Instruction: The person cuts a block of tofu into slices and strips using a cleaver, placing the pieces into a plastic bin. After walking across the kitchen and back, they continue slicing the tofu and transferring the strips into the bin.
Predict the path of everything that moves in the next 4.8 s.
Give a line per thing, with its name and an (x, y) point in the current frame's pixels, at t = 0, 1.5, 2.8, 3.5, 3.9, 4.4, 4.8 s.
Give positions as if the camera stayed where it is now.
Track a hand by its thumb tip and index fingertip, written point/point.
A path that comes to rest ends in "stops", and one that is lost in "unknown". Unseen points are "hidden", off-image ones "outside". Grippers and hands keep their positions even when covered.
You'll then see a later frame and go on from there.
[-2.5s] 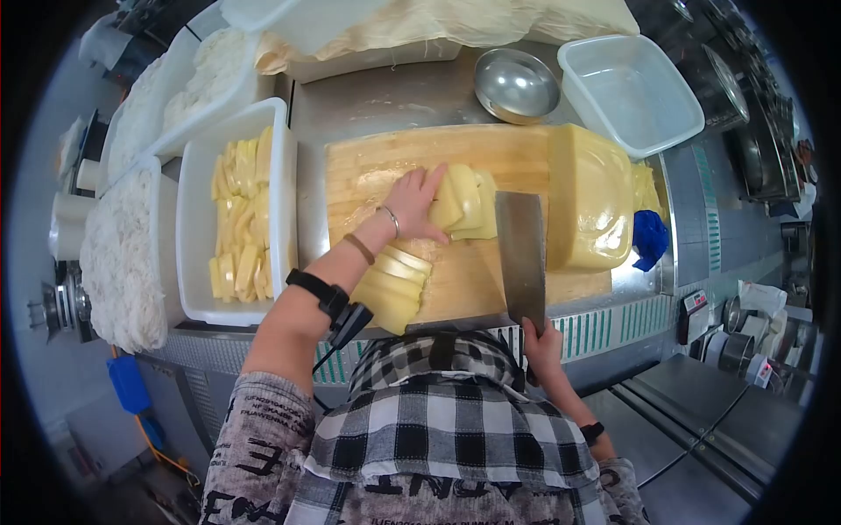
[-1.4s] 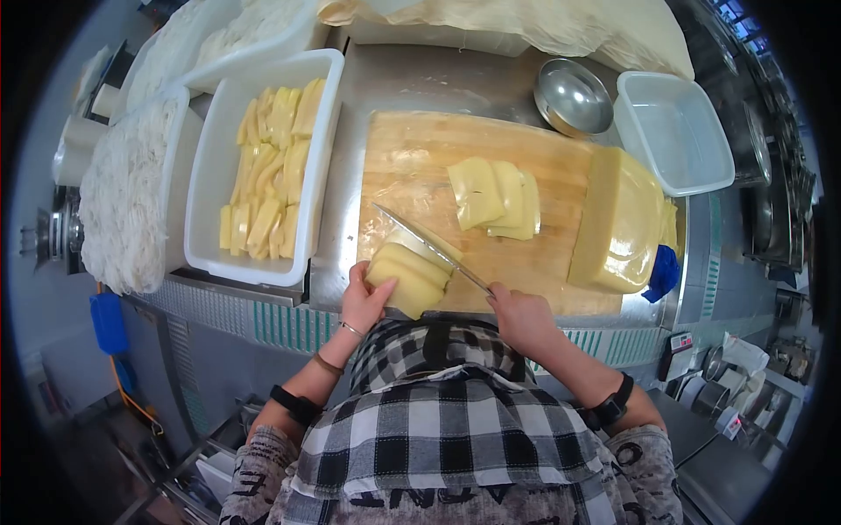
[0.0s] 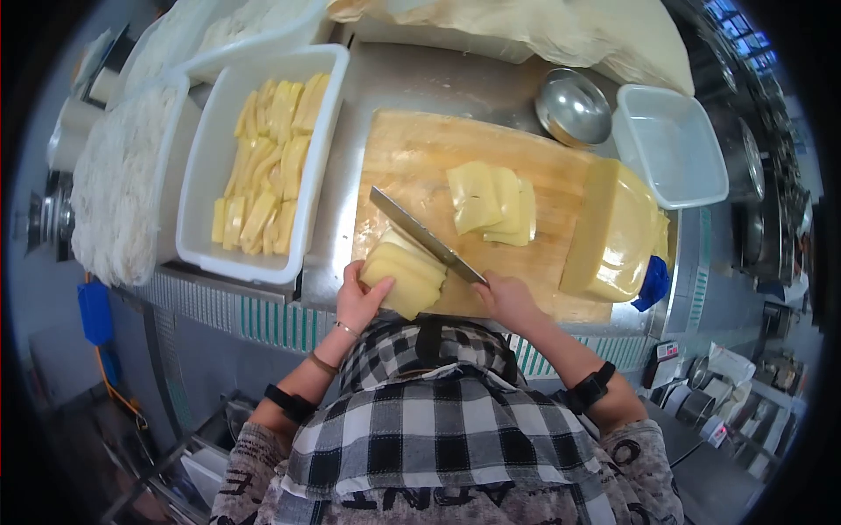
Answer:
steel cleaver: (428, 238) (500, 246) (588, 304) (552, 286) (550, 287) (547, 287) (552, 271)
bunch of tofu strips: hidden (440, 233) (441, 242) (443, 239) (419, 198) (280, 124) (282, 98)
left hand: (387, 282)/(366, 267) (398, 244)/(391, 229) (432, 237)/(442, 229) (430, 236)/(445, 225) (415, 202)/(422, 197) (296, 104)/(287, 97) (294, 104)/(284, 94)
right hand: (482, 294)/(483, 286) (540, 291)/(526, 309) (586, 363)/(575, 362) (546, 340)/(543, 348) (544, 339)/(541, 343) (535, 341)/(532, 350) (540, 333)/(538, 340)

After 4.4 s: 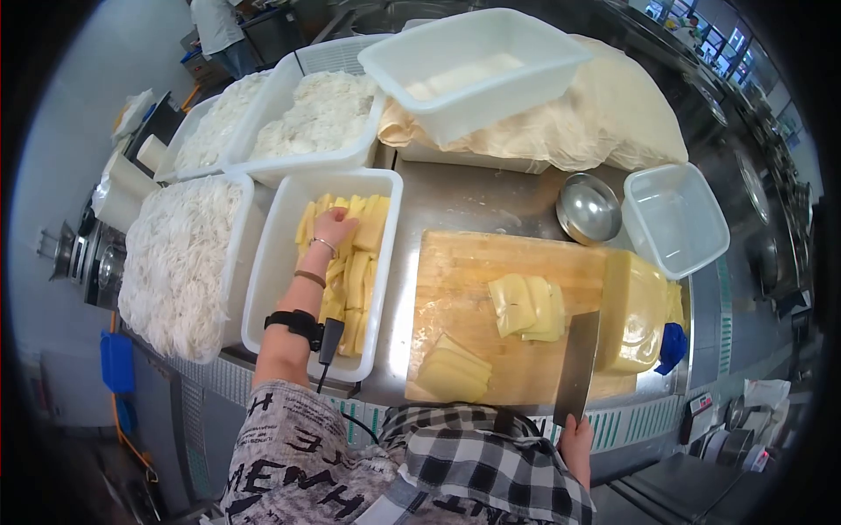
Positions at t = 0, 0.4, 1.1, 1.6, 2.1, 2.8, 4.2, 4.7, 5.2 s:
steel cleaver: (577, 370) (580, 357) (650, 416) (670, 471) (670, 446) hidden (711, 253) hidden hidden
bunch of tofu strips: (342, 239) (342, 214) hidden hidden hidden hidden hidden hidden hidden
left hand: (356, 221)/(345, 213) (352, 221)/(341, 209) (537, 385)/(542, 379) (636, 447)/(635, 441) (700, 400)/(698, 396) (734, 325)/(731, 321) (702, 160)/(700, 161) (683, 120)/(682, 121) (683, 117)/(682, 118)
right hand: (570, 416)/(567, 424) (574, 409)/(572, 415) (629, 459)/(622, 463) (652, 496)/(655, 490) (665, 457)/(664, 450) (710, 384)/(710, 380) (715, 263)/(712, 266) (710, 223)/(710, 227) (708, 211)/(708, 215)

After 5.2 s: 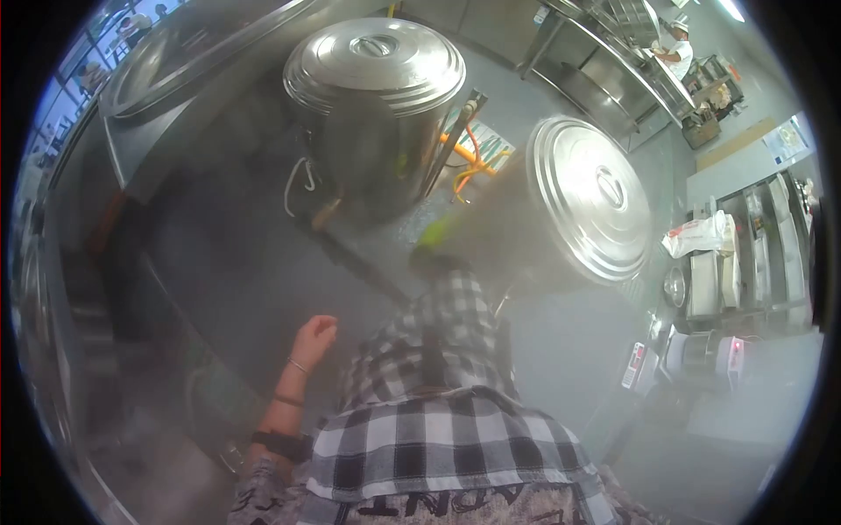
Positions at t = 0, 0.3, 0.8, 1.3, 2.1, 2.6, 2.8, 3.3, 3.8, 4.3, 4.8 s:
steel cleaver: hidden hidden (547, 395) (554, 497) outside outside outside outside outside outside outside
left hand: (332, 326)/(333, 320) (325, 309)/(327, 304) (408, 338)/(408, 333) (547, 414)/(546, 411) (625, 480)/(623, 479) (624, 516)/(623, 515) (618, 524)/(616, 523) outside outside outside outside
right hand: (518, 422)/(521, 425) (524, 414)/(526, 418) (533, 416)/(532, 420) (532, 504)/(530, 506) outside outside outside outside outside outside outside

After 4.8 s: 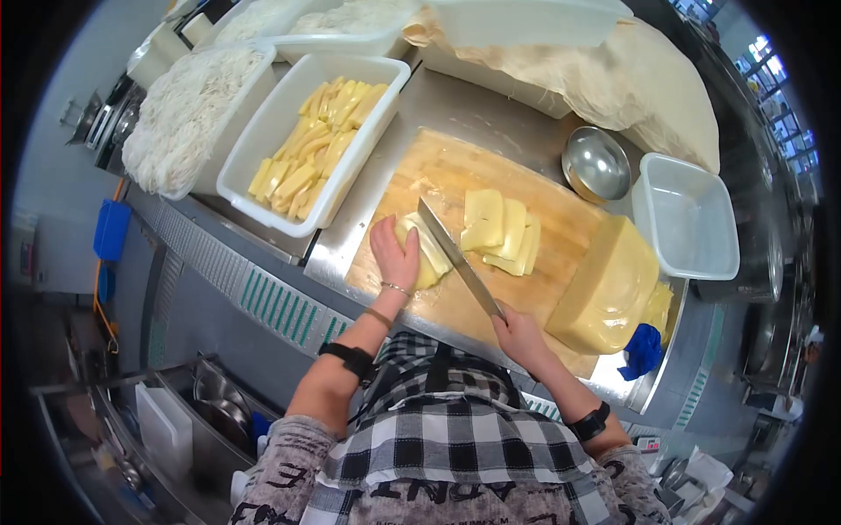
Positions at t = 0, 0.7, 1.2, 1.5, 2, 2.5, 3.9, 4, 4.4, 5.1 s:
steel cleaver: (460, 260) (445, 259) (440, 257) (436, 261) (444, 259) (428, 263) (421, 272) (417, 275) (426, 275) (520, 290)
stack of tofu slabs: (423, 252) (400, 272) stops
bunch of tofu strips: hidden hidden hidden hidden hidden hidden (429, 226) (429, 226) (429, 226) (437, 247)
left hand: (414, 232)/(391, 217) (424, 176)/(420, 197) (425, 186)/(417, 206) (424, 190)/(415, 208) (432, 167)/(418, 193) (413, 187)/(406, 210) (401, 199)/(393, 220) (400, 202)/(392, 222) (403, 197)/(406, 213) (429, 245)/(435, 216)
right hand: (496, 317)/(492, 303) (473, 322)/(478, 308) (472, 320)/(476, 310) (466, 321)/(469, 312) (477, 324)/(480, 309) (464, 326)/(467, 316) (458, 334)/(462, 326) (456, 336)/(458, 328) (462, 328)/(462, 317) (502, 351)/(501, 352)

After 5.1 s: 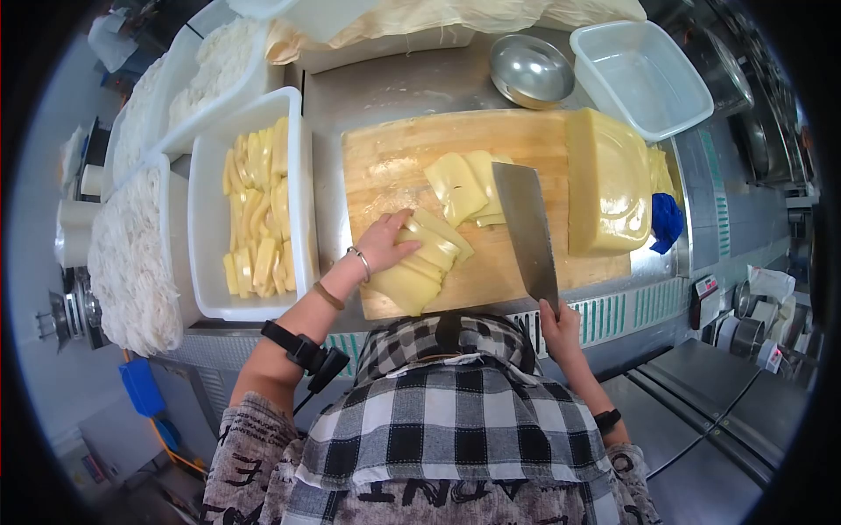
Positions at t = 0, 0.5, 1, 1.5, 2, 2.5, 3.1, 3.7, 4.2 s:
bunch of tofu strips: (428, 248) (431, 248) (442, 255) (436, 256) (237, 236) (243, 217) (213, 144) (227, 164) (227, 155)
left hand: (418, 245)/(408, 213) (423, 231)/(414, 226) (436, 246)/(426, 230) (431, 232)/(433, 229) (248, 188)/(246, 184) (245, 203)/(246, 197) (209, 137)/(207, 139) (230, 171)/(222, 164) (241, 161)/(225, 169)

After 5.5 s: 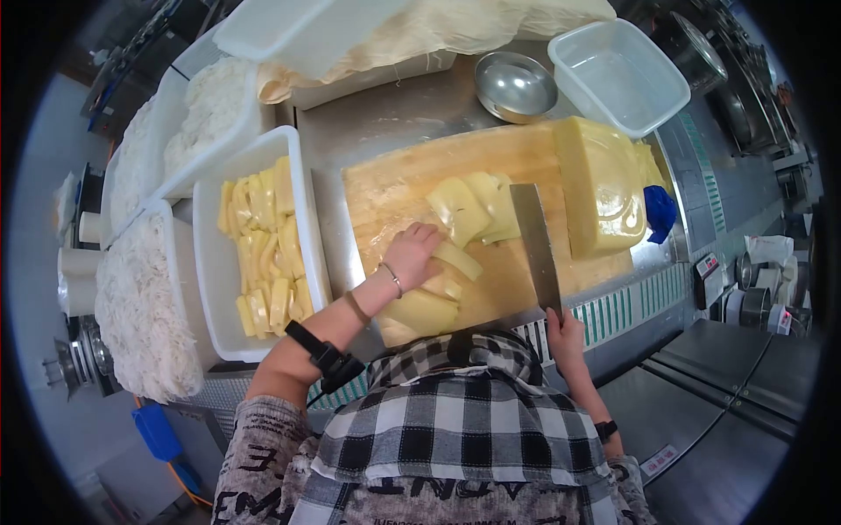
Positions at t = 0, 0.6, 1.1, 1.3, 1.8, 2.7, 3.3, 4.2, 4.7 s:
steel cleaver: (537, 248) (536, 248) (536, 248) (539, 247) (541, 247) (487, 282) (423, 313) (427, 312) (429, 306)
small bunch of tofu strips: (455, 260) (461, 270) (465, 279) (468, 279) (352, 210) (247, 195) stops
left hand: (440, 270)/(444, 235) (448, 295)/(456, 256) (456, 290)/(473, 270) (455, 285)/(472, 269) (355, 229)/(342, 192) (415, 326)/(402, 320) (409, 312)/(397, 317) (365, 269)/(376, 283) (367, 264)/(377, 277)
right hand: (551, 312)/(551, 306) (553, 312)/(553, 306) (551, 311)/(552, 306) (551, 310)/(552, 309) (553, 310)/(553, 312) (539, 337)/(536, 320) (497, 355)/(490, 337) (487, 351)/(490, 341) (485, 341)/(490, 333)

